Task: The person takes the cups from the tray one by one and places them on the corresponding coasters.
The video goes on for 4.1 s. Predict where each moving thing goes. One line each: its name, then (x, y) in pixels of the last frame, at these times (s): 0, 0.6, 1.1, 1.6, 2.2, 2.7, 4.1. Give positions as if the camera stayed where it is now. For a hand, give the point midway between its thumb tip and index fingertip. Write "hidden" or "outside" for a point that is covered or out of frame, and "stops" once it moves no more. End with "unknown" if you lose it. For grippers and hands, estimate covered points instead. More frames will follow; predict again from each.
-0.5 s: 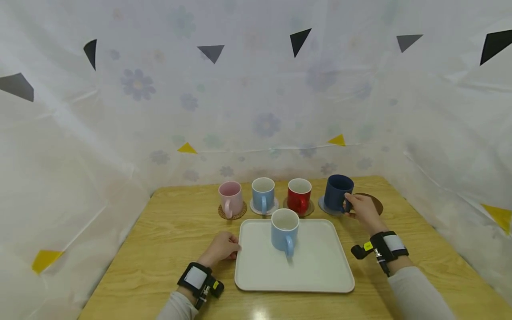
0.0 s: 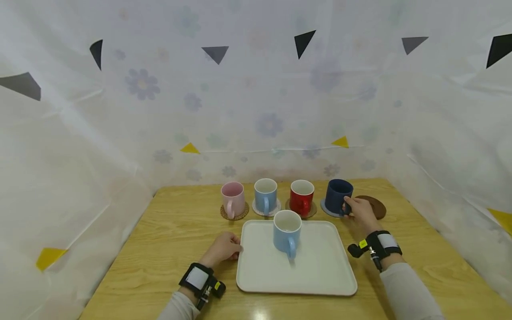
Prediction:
large light blue mug: (287, 231) (287, 231) (287, 231) (287, 231) (298, 230) (339, 223) (372, 196)
right hand: (346, 201) (348, 202) (306, 236) (293, 247) (315, 238) (359, 230) (382, 203)

